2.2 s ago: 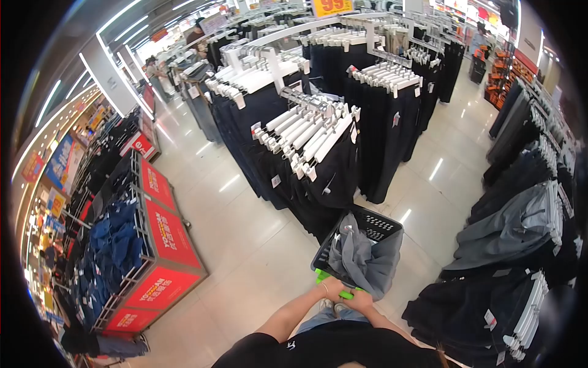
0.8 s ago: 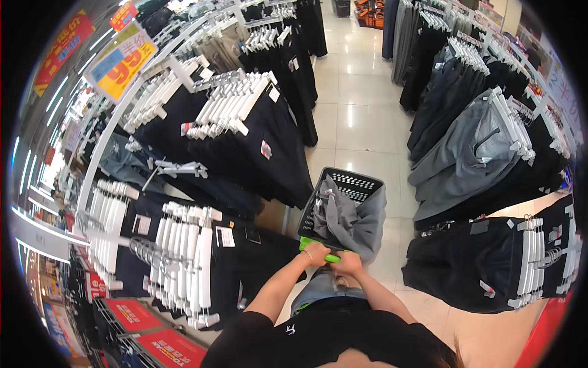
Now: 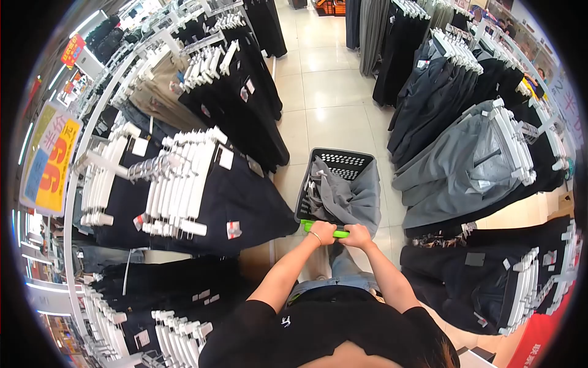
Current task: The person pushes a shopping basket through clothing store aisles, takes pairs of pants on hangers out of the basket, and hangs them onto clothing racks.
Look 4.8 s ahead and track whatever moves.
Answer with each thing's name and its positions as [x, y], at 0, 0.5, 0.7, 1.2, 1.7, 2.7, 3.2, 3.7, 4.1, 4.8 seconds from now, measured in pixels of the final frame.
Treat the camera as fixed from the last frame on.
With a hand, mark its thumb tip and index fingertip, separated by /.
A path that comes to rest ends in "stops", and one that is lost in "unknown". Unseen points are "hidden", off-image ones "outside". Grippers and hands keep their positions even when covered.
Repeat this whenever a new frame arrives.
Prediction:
black shopping basket with green handle: [338, 189] [342, 137] [341, 118] [336, 84] [333, 59] [324, 31] [321, 22] [317, 16] [314, 14] [309, 16]
gray pants on white hanger: [344, 197] [349, 143] [347, 123] [341, 87] [337, 62] [327, 33] [323, 24] [320, 17] [315, 14] [316, 30]
left hand: [333, 237]/[331, 232] [340, 183]/[338, 178] [342, 158]/[339, 154] [342, 113]/[340, 111] [339, 82]/[337, 81] [329, 44]/[327, 44] [323, 33]/[322, 33] [320, 25]/[319, 25] [319, 20]/[317, 20] [318, 20]/[316, 20]
right hand: [341, 240]/[347, 235] [348, 180]/[354, 176] [349, 155]/[354, 153] [348, 110]/[352, 108] [344, 77]/[348, 77] [333, 39]/[335, 39] [327, 30]/[329, 30] [324, 22]/[326, 22] [321, 19]/[321, 20] [326, 32]/[327, 34]

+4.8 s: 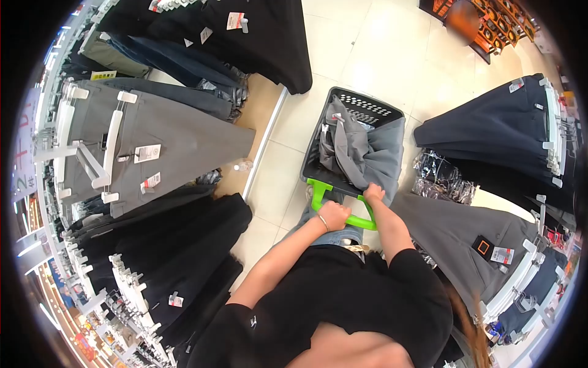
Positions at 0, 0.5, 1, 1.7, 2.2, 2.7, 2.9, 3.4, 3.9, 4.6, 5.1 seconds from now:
black shopping basket with green handle: [353, 145] [359, 128] [358, 115] stops
gray pants on white hanger: [360, 152] [376, 144] [346, 190] [255, 191] [252, 218] [243, 211] [247, 207] [232, 193] [198, 169] [186, 146] [189, 154]
left hand: [343, 221]/[342, 215] [364, 199]/[362, 187] [335, 138]/[357, 135] [213, 269]/[197, 217] [204, 302]/[195, 263] [205, 302]/[205, 264] [208, 281]/[208, 256] [190, 271]/[185, 258] [157, 245]/[156, 237] [152, 202]/[148, 203] [215, 194]/[211, 195]
right hand: [367, 190]/[370, 187] [419, 149]/[411, 144] [299, 298]/[277, 297] [338, 143]/[306, 146] [292, 192]/[277, 144] [292, 158]/[261, 161] [291, 153]/[264, 158] [244, 136]/[233, 117] [170, 113]/[166, 98] [164, 108]/[161, 102] [212, 167]/[207, 151]

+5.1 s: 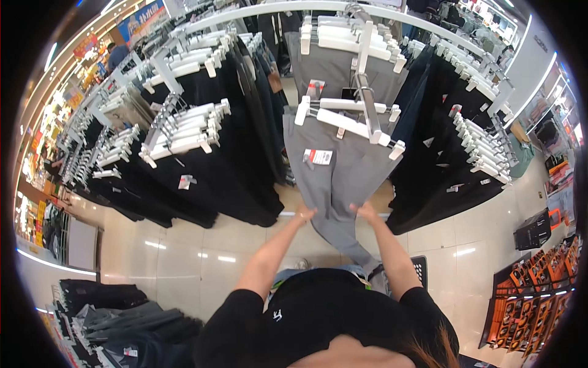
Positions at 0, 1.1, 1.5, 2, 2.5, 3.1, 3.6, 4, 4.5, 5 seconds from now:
gray pants on white hanger: [338, 170] [316, 175] [324, 177] [340, 165] [327, 165] [334, 160] stops
gray pants on white hanger: hidden hidden hidden [398, 301] [395, 299] [397, 294] [440, 280] [463, 245] [421, 215] [396, 214]
left hand: [318, 209]/[311, 202] [260, 204]/[259, 208] [289, 218]/[290, 221] [320, 227]/[318, 223] [356, 207]/[361, 202] [341, 240]/[340, 239] [427, 268]/[420, 264] [429, 271]/[451, 246] [404, 228]/[411, 215] [368, 210]/[367, 212]
right hand: [350, 204]/[357, 194] [287, 226]/[285, 233] [332, 221]/[329, 223] [388, 289]/[389, 286] [379, 294]/[385, 300] [393, 270]/[391, 272] [420, 278]/[420, 283] [421, 259]/[424, 251] [379, 236]/[380, 225] [404, 219]/[406, 216]

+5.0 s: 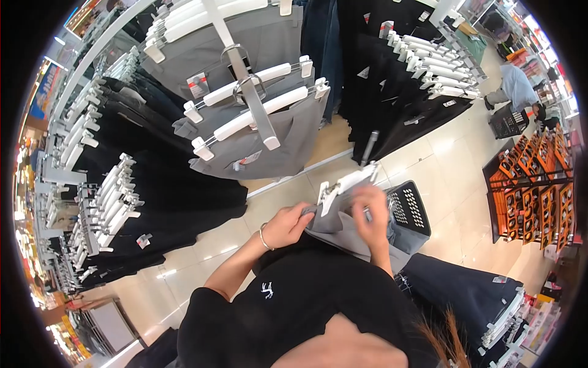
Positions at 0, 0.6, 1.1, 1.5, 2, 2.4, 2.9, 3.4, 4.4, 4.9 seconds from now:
gray pants on white hanger: [342, 216] [334, 217] [413, 218] [391, 224] [320, 241] [274, 210] [273, 186] [282, 167] [263, 176] [270, 166]
left hand: [310, 215]/[310, 213] [270, 204]/[279, 204] [373, 220]/[390, 203] [360, 158]/[351, 129] [261, 214]/[245, 208] [197, 208]/[183, 201] [217, 185]/[207, 192] [251, 185]/[244, 176] [255, 201]/[251, 196] [255, 191]/[251, 189]
right hand: [358, 205]/[359, 204] [412, 175]/[403, 172] [428, 98]/[426, 110] [371, 108]/[370, 117] [407, 227]/[373, 214] [346, 173]/[348, 158] [328, 141]/[329, 132] [304, 183]/[310, 173] [272, 197]/[275, 199] [351, 206]/[351, 205]

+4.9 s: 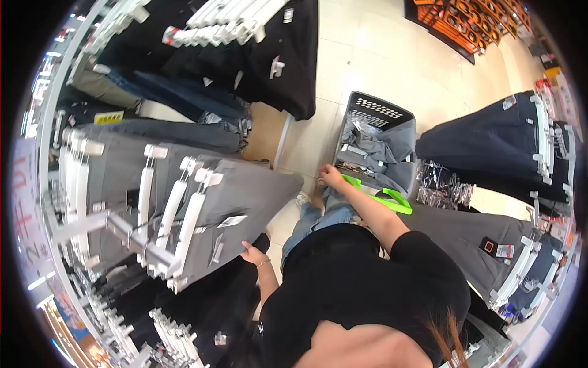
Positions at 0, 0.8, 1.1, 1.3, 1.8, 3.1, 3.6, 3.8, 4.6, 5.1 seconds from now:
gray pants on white hanger: [234, 212] [222, 204] stops
gray pants on white hanger: [381, 149] [384, 143] [381, 145] [385, 137] [433, 135] [218, 328] [223, 288] [221, 275] [224, 269] [218, 266]
left hand: [242, 241]/[239, 241] [248, 234]/[247, 236] [272, 228]/[275, 228] [289, 221]/[290, 223] [317, 170]/[317, 169] [212, 329]/[200, 324] [218, 300]/[213, 297] [213, 288]/[210, 285] [243, 281]/[241, 275] [245, 276]/[243, 273]
right hand: [320, 173]/[320, 171] [357, 137]/[366, 131] [360, 139]/[362, 137] [375, 138]/[377, 137] [481, 163]/[482, 153] [254, 217]/[239, 194] [241, 198]/[232, 185] [230, 193]/[225, 181] [239, 275]/[244, 277] [260, 255]/[261, 242]

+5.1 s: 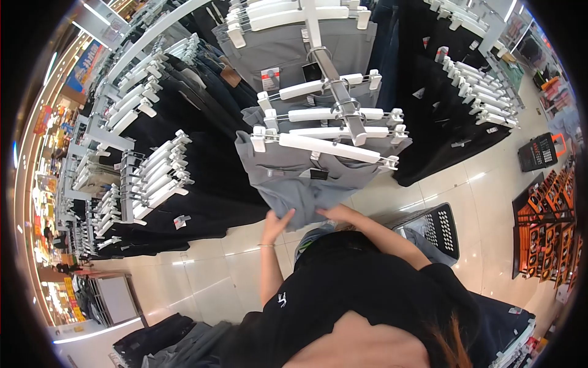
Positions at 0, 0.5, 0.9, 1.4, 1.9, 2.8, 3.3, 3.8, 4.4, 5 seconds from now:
gray pants on white hanger: [308, 182] [332, 187] [331, 180] [321, 165] stops
gray pants on white hanger: hidden [424, 249] [424, 249] [424, 255] [424, 255] [431, 272] [419, 208] [391, 215] [414, 221] [377, 234]
left hand: [292, 212]/[289, 209] [313, 208]/[308, 205] [311, 193]/[306, 192] [313, 196]/[306, 199] [336, 219]/[334, 221] [431, 245]/[437, 247] [418, 240]/[439, 229] [355, 232]/[376, 211] [345, 211]/[366, 181] [330, 225]/[332, 222]
right hand: [317, 215]/[322, 209] [366, 212]/[369, 213] [408, 232]/[405, 230] [410, 276]/[413, 278] [415, 280]/[413, 281] [419, 302]/[412, 302] [447, 255]/[441, 242] [458, 232]/[464, 227] [488, 271]/[496, 267] [441, 225]/[443, 223]

